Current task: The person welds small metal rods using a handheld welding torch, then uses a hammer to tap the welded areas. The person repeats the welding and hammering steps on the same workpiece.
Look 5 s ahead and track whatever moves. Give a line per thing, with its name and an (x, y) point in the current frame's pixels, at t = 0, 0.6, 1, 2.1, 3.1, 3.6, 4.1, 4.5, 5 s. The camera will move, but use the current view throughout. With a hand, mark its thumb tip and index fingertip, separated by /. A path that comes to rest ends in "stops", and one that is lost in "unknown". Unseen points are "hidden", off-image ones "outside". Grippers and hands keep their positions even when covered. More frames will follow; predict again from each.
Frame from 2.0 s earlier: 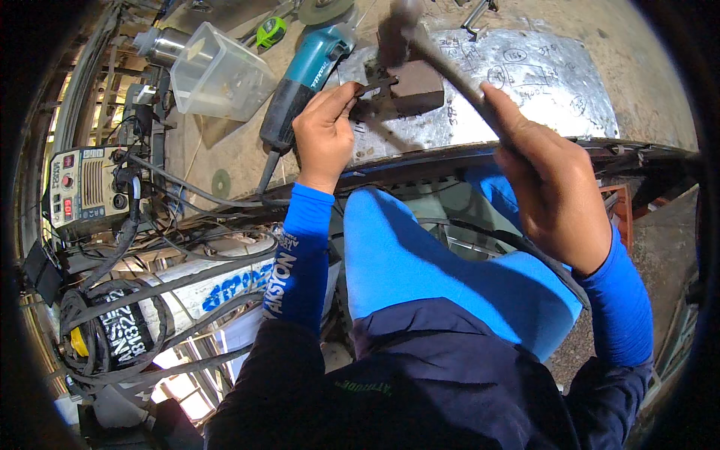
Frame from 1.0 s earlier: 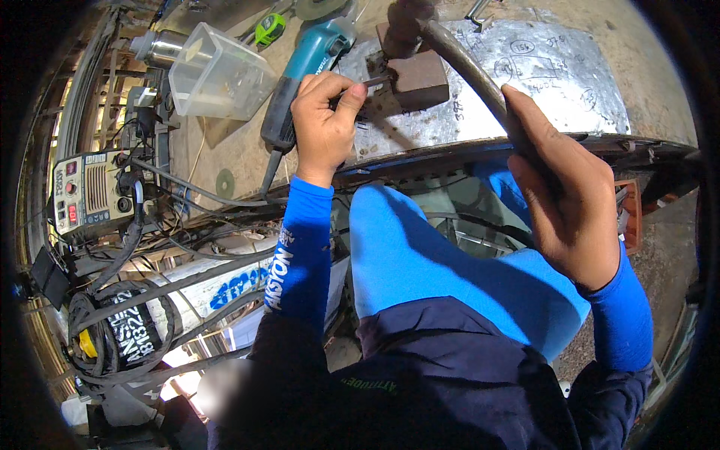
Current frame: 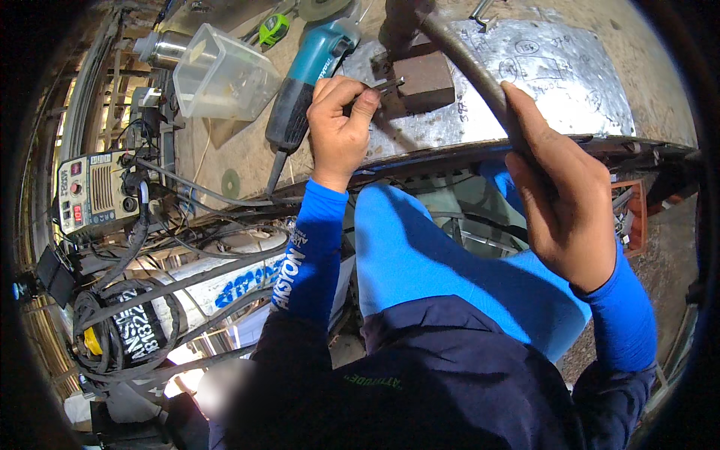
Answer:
ball-peen hammer: (487, 88) (485, 98) (498, 94) (477, 112) (499, 111) (483, 118) (514, 100) (501, 108) (485, 115)
left hand: (381, 92)/(368, 97) (382, 94)/(373, 90) (378, 95)/(372, 88) (374, 96)/(372, 90) (359, 104)/(375, 88) (357, 102)/(374, 86) (361, 102)/(373, 85) (356, 108)/(376, 85) (357, 107)/(374, 88)
right hand: (521, 166)/(502, 90) (520, 175)/(503, 103) (535, 175)/(518, 99) (511, 180)/(494, 116) (528, 192)/(515, 117) (520, 188)/(501, 116) (541, 189)/(532, 110) (525, 191)/(512, 117) (522, 192)/(503, 122)

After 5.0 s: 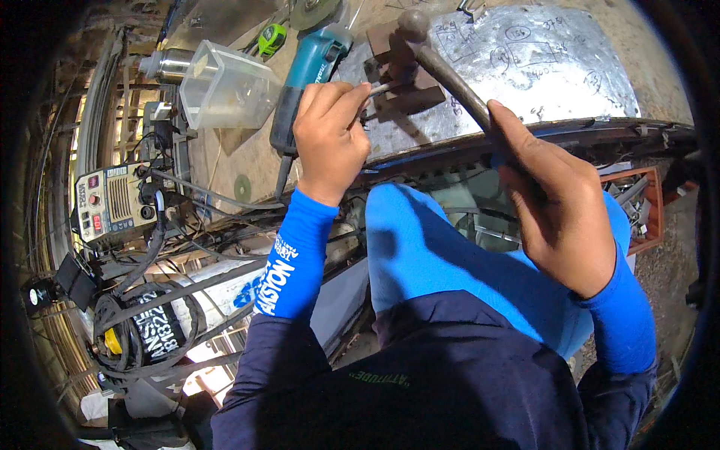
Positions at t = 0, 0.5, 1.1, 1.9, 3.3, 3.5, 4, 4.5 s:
ball-peen hammer: (475, 106) (567, 106) (602, 197) (593, 212) (517, 240) (498, 243) (514, 257) (512, 255)
small metal rod: (376, 90) (370, 96) (417, 141) (447, 134) (463, 220) (458, 255) (478, 294) (480, 312)
left hand: (354, 107)/(368, 88) (366, 109)/(368, 93) (411, 143)/(417, 130) (454, 159)/(451, 139) (459, 226)/(467, 220) (460, 264)/(466, 248) (481, 306)/(492, 286) (477, 331)/(496, 297)
right hand: (521, 182)/(493, 110) (568, 172)/(579, 113) (588, 232)/(603, 197) (582, 248)/(596, 208) (505, 251)/(504, 246) (491, 254)/(500, 247) (492, 244)/(504, 242) (492, 239)/(505, 239)

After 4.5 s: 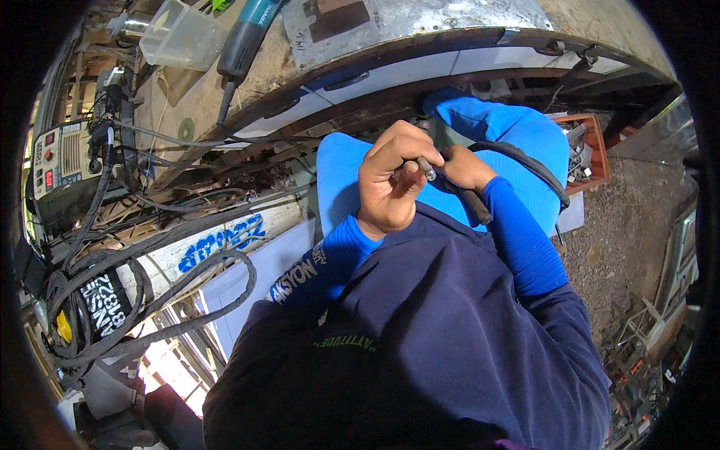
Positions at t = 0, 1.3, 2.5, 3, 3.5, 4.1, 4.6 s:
ball-peen hammer: (452, 180) (455, 36) outside outside outside (503, 20) (503, 20)
small metal rod: (424, 166) (308, 22) (294, 48) (278, 92) (324, 156) (337, 120) (366, 37)
left hand: (426, 177)/(437, 159) (299, 25)/(290, 36) (295, 38)/(295, 58) (264, 95)/(286, 104) (315, 169)/(335, 166) (330, 124)/(323, 123) (357, 45)/(355, 37)
right hand: (429, 165)/(443, 167) (476, 99)/(471, 66) (455, 6)/outside (489, 6)/outside (472, 2)/outside (516, 28)/(526, 6) (554, 211)/(532, 213)

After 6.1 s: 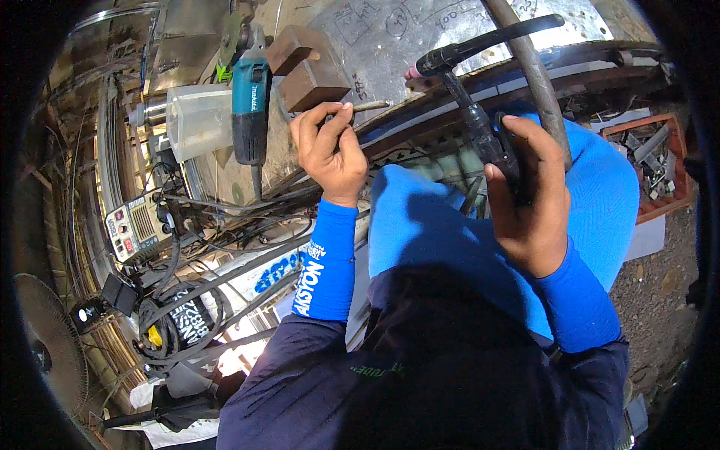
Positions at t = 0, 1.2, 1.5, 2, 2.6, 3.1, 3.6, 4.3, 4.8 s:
black welding torch with pink nozzle: (470, 110) (456, 130) (453, 125) stops
left hand: (345, 126)/(353, 109) (345, 130)/(353, 113) (344, 126)/(352, 110) (344, 125)/(353, 110) (344, 125)/(352, 111) (344, 125)/(352, 111) (342, 124)/(351, 110) (331, 132)/(350, 107) (332, 128)/(350, 108)
right hand: (493, 167)/(509, 120) (478, 177)/(489, 124) (479, 170)/(487, 119) (479, 172)/(484, 124) (480, 170)/(491, 120) (478, 169)/(489, 120) (479, 169)/(490, 123) (482, 165)/(490, 119) (484, 165)/(487, 115)

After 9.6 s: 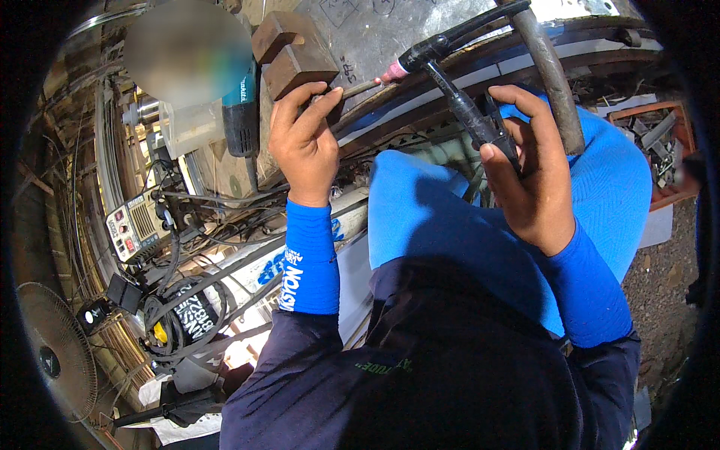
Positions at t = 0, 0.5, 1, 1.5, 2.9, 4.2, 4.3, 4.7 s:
left hand: (313, 122)/(336, 90) (332, 126)/(346, 98) (328, 126)/(347, 95) (335, 124)/(349, 98) stops

